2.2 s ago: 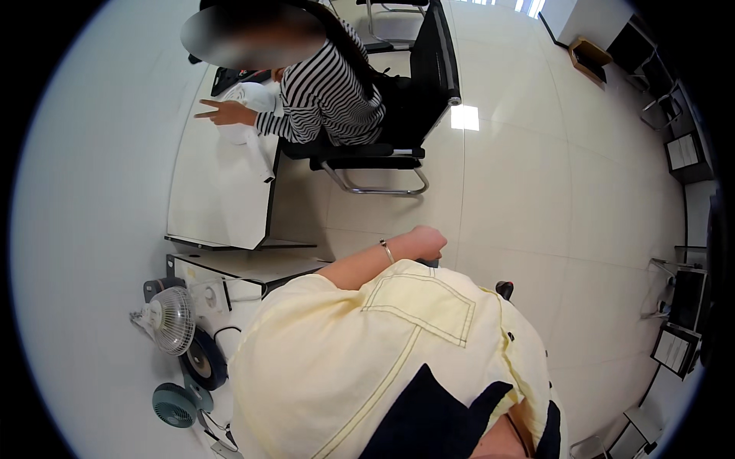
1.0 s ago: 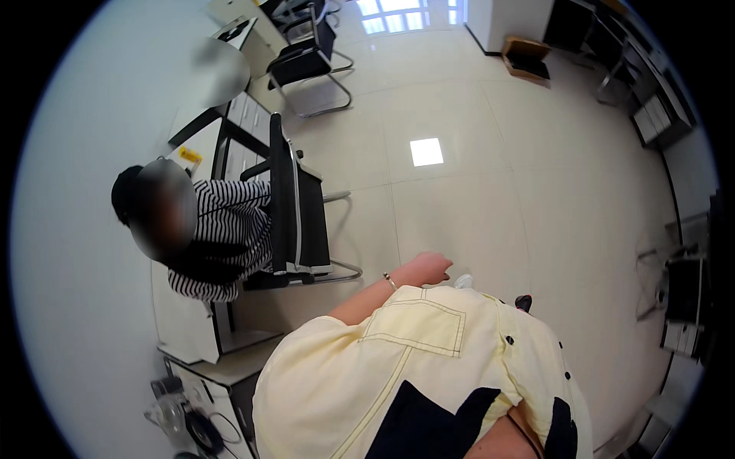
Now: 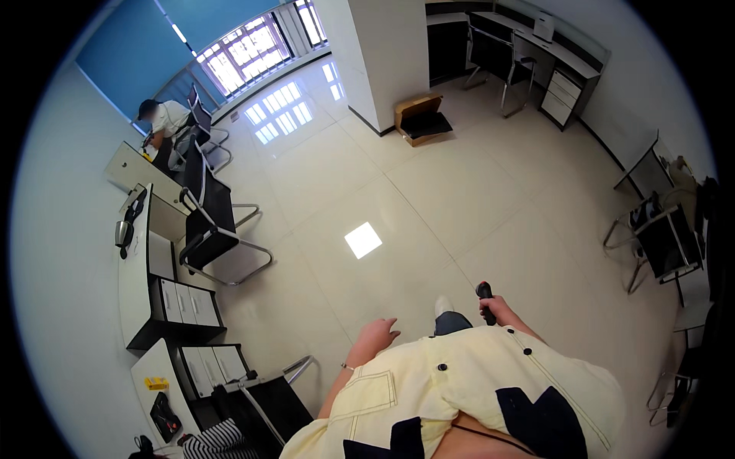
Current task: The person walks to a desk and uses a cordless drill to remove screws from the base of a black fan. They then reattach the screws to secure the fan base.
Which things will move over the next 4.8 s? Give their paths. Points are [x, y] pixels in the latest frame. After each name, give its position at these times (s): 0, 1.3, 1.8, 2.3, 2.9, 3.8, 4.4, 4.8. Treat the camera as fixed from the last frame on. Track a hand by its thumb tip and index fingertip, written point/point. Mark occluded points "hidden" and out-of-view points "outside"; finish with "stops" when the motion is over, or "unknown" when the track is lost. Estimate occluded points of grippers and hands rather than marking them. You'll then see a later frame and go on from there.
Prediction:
black and red cordless drill: [486, 299] [350, 156] [355, 158] [320, 142] [308, 120] [306, 82] [301, 64] [295, 59]
left hand: [397, 334]/[393, 320] [313, 229]/[306, 233] [322, 228]/[318, 233] [290, 181]/[287, 187] [265, 155]/[263, 160] [258, 95]/[258, 97] [263, 76]/[264, 77] [260, 69]/[261, 69]
right hand: [480, 304]/[481, 304] [354, 159]/[351, 162] [361, 164]/[363, 164] [327, 144]/[328, 144] [314, 126]/[317, 126] [303, 83]/[304, 85] [298, 67]/[300, 68] [293, 59]/[294, 61]

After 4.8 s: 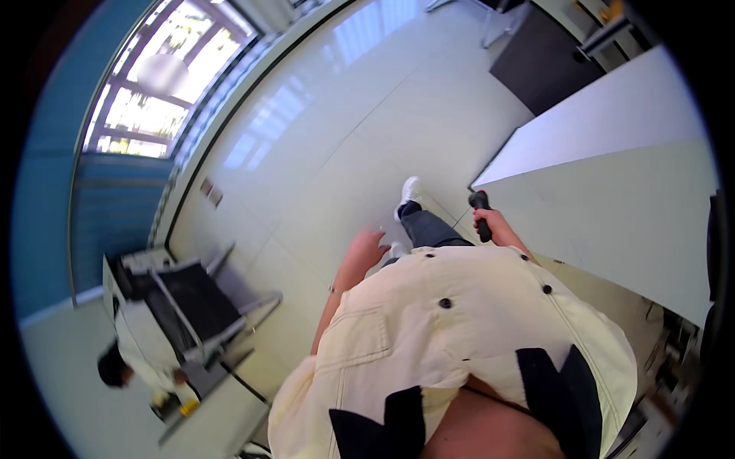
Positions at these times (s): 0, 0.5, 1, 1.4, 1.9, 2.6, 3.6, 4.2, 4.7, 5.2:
black and red cordless drill: [480, 211] [437, 88] [434, 25] outside outside outside outside outside outside outside
left hand: [389, 249]/[383, 235] [355, 116]/[351, 110] [368, 22]/[368, 20] outside outside unknown
right hand: [476, 215]/[475, 215] [432, 89]/[432, 91] [428, 27]/[428, 29] outside outside outside outside outside outside outside

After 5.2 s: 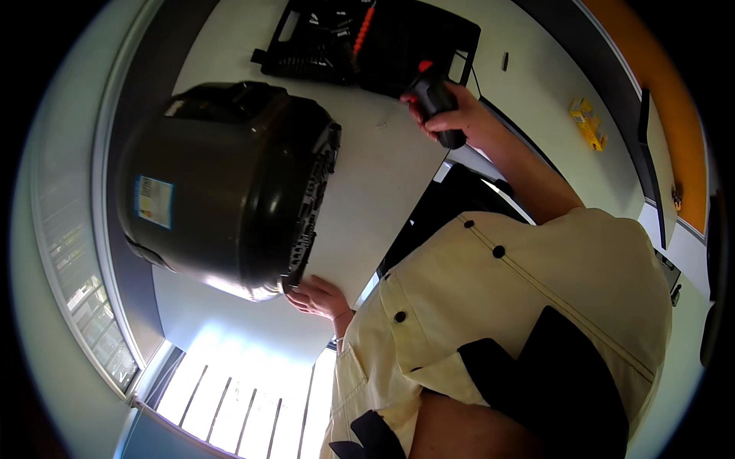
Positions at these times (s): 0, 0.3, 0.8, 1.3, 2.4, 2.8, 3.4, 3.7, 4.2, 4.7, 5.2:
black and red cordless drill: [434, 98] [451, 105] [472, 135] [561, 122] [571, 83] [543, 137] [447, 250] [457, 247] [468, 233] [471, 228] [472, 225]
metal screwdriver bit: [505, 61] [505, 61] [505, 61] [505, 61] [496, 81] [441, 208] [392, 299] [407, 283] [421, 268] [425, 270] [428, 272]
left hand: [313, 276]/[289, 276] [310, 278]/[287, 277] [312, 275]/[289, 274] [330, 259]/[312, 260] [492, 87]/[484, 82] [438, 208]/[434, 195] [377, 304]/[384, 300] [393, 284]/[400, 282] [409, 267]/[414, 269] [416, 268]/[419, 269] [425, 269]/[421, 267]
right hand: [431, 127]/[406, 102] [456, 134]/[416, 111] [478, 168]/[445, 148] [563, 113]/[543, 99] [573, 104]/[544, 76] [552, 172]/[507, 144] [480, 260]/[449, 264] [488, 259]/[458, 261] [496, 248]/[465, 245] [499, 244]/[471, 240] [500, 241]/[481, 235]

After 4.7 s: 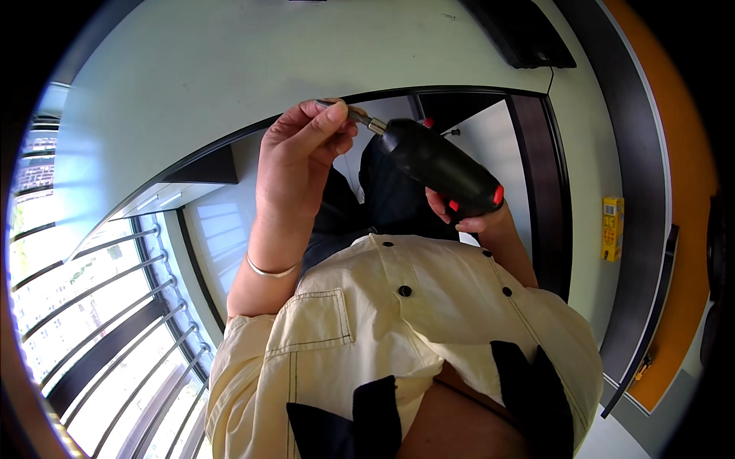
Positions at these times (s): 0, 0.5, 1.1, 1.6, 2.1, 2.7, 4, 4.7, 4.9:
black and red cordless drill: [446, 170] [447, 174] [447, 178] [447, 176] [457, 175] [452, 176] [468, 137] [501, 77] [511, 77]
metal screwdriver bit: [345, 111] [346, 116] [350, 120] [353, 120] [284, 98] [360, 118] [400, 67] [432, 4] [425, 11]
left hand: [332, 106]/[331, 115] [343, 116]/[340, 111] [347, 120]/[351, 112] [358, 123]/[363, 123] [265, 96]/[282, 95] [341, 110]/[354, 115] [354, 187]/[352, 178] [285, 223]/[286, 221] [293, 223]/[293, 222]
right hand: [469, 231]/[431, 192] [471, 231]/[447, 202] [467, 233]/[445, 203] [468, 237]/[442, 203] [475, 238]/[440, 199] [477, 238]/[436, 200] [479, 201]/[459, 157] [512, 151]/[489, 101] [527, 146]/[499, 92]

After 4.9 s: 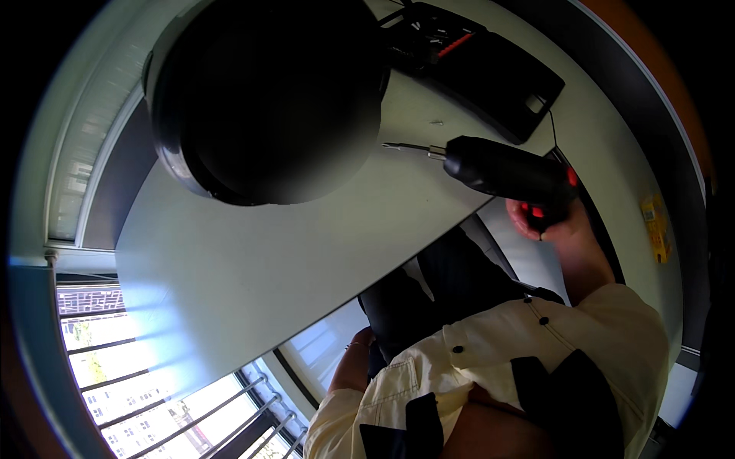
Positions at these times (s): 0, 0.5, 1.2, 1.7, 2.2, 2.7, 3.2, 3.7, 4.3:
black and red cordless drill: [513, 174] [496, 128] [517, 140] [464, 204] [444, 264] [430, 228] [444, 181] [472, 145] [434, 163]
metal screwdriver bit: [407, 147] [406, 125] [413, 125] hidden hidden hidden [359, 154] [402, 68] [332, 93]
left hand: [377, 330]/[376, 328] [382, 331]/[380, 329] [378, 337]/[374, 333] [355, 325]/[349, 313] [446, 348]/[415, 273] [411, 256]/[414, 221] [437, 225]/[424, 200] [365, 236]/[359, 223] [298, 228]/[294, 223]
right hand: [550, 240]/[509, 202] [549, 180]/[504, 153] [565, 205]/[521, 168] [489, 260]/[476, 227] [468, 293]/[467, 257] [447, 273]/[439, 228] [462, 250]/[449, 223] [474, 220]/[467, 177] [449, 228]/[449, 198]

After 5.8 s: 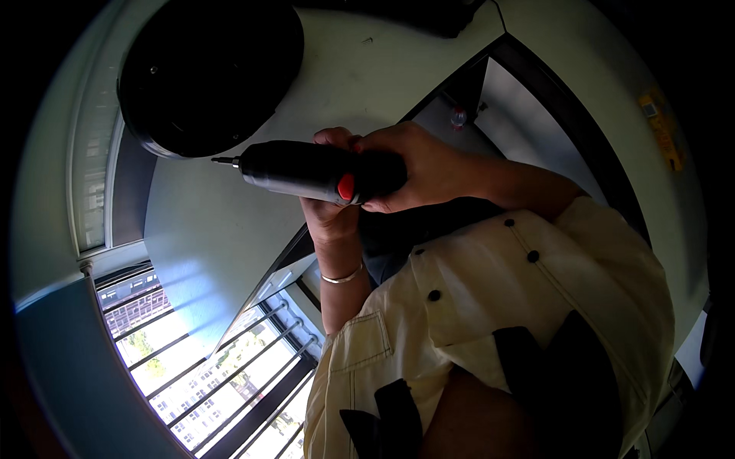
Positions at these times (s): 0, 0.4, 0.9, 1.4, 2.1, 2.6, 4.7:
black and red cordless drill: [322, 172] [322, 173] [329, 157] [287, 73] [267, 64] [267, 54] [249, 59]
metal screwdriver bit: [223, 161] [221, 167] [229, 154] [180, 74] [161, 75] [164, 71] [150, 86]
left hand: [355, 204]/[339, 140] [365, 209]/[360, 132] [371, 196]/[358, 134] [337, 177]/[320, 148] [208, 175]/[172, 180] [173, 115]/[125, 128] [172, 121]/[133, 128]
right hand: [371, 206]/[359, 171] [371, 207]/[357, 175] [372, 197]/[365, 170] [321, 132]/[322, 109] [308, 125]/[308, 99] [307, 117]/[308, 91] [292, 123]/[306, 101]

